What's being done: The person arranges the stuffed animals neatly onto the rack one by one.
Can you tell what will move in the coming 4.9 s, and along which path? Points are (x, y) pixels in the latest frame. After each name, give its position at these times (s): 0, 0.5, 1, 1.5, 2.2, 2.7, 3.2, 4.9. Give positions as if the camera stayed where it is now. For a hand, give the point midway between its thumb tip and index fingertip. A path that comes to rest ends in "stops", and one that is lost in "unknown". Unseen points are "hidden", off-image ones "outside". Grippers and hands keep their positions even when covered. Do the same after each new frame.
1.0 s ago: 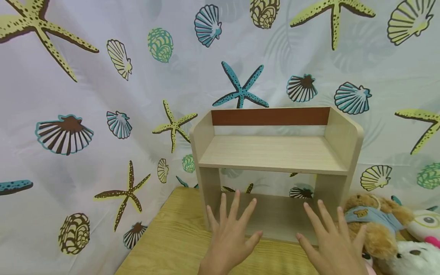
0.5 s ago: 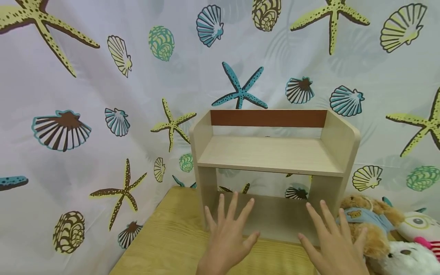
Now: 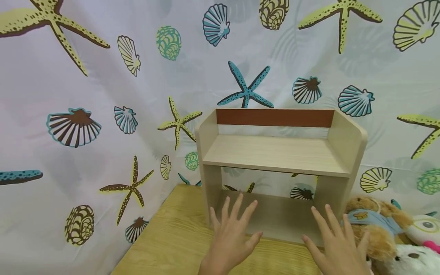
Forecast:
left hand: (258, 212) (252, 204) (243, 198) (232, 193) (220, 192) (213, 187) (207, 180) (208, 181)
right hand: (302, 216) (309, 223) (318, 227) (322, 234) unknown

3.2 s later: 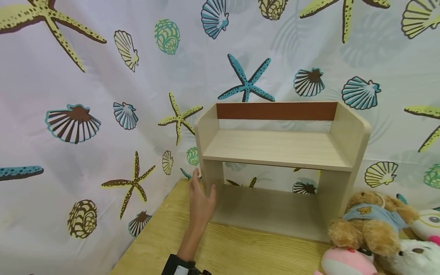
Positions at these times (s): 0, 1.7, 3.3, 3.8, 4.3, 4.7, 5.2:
pink frog plush with striped body: (347, 267) hidden hidden hidden hidden (277, 237) (276, 234)

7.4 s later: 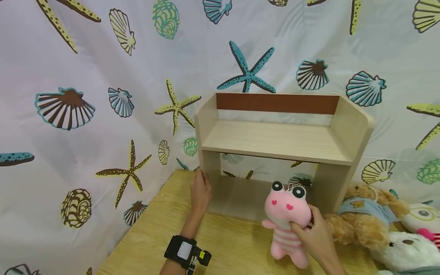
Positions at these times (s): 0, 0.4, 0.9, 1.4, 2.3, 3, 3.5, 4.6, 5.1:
pink frog plush with striped body: (287, 219) (282, 218) (278, 213) (275, 207) (264, 198) (258, 192) (253, 189) (251, 185) (248, 183)
right hand: (294, 208) (290, 208) (286, 204) (284, 199) (272, 190) (266, 184) (261, 182) (259, 178) (256, 177)

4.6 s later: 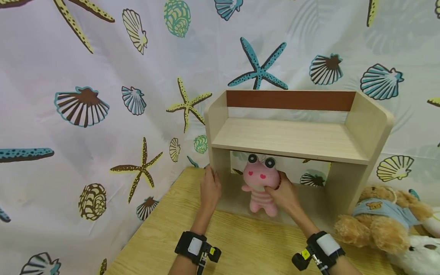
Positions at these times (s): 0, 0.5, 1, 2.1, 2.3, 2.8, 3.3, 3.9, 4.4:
pink frog plush with striped body: (261, 184) (258, 182) (254, 180) (250, 177) (250, 177) (249, 176) (246, 175) stops
right hand: (270, 177) (266, 176) (258, 175) (254, 171) (257, 169) (255, 169) (253, 167) (253, 167) (250, 165)

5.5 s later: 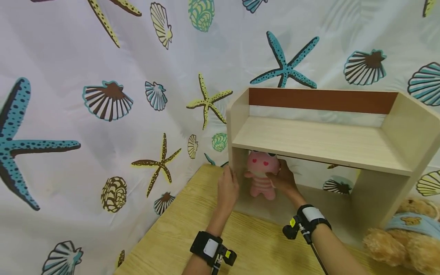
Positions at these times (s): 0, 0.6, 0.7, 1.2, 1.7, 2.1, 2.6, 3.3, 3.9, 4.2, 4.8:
right hand: (271, 164) (270, 163) (269, 163) (270, 163) (272, 164) (275, 168) (281, 171) (284, 176) (286, 179) (287, 181) (291, 186)

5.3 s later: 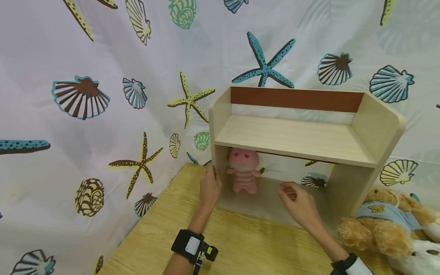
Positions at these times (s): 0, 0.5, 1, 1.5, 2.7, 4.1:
right hand: (277, 185) (287, 187) (292, 191) (300, 193) (324, 200) (361, 217)

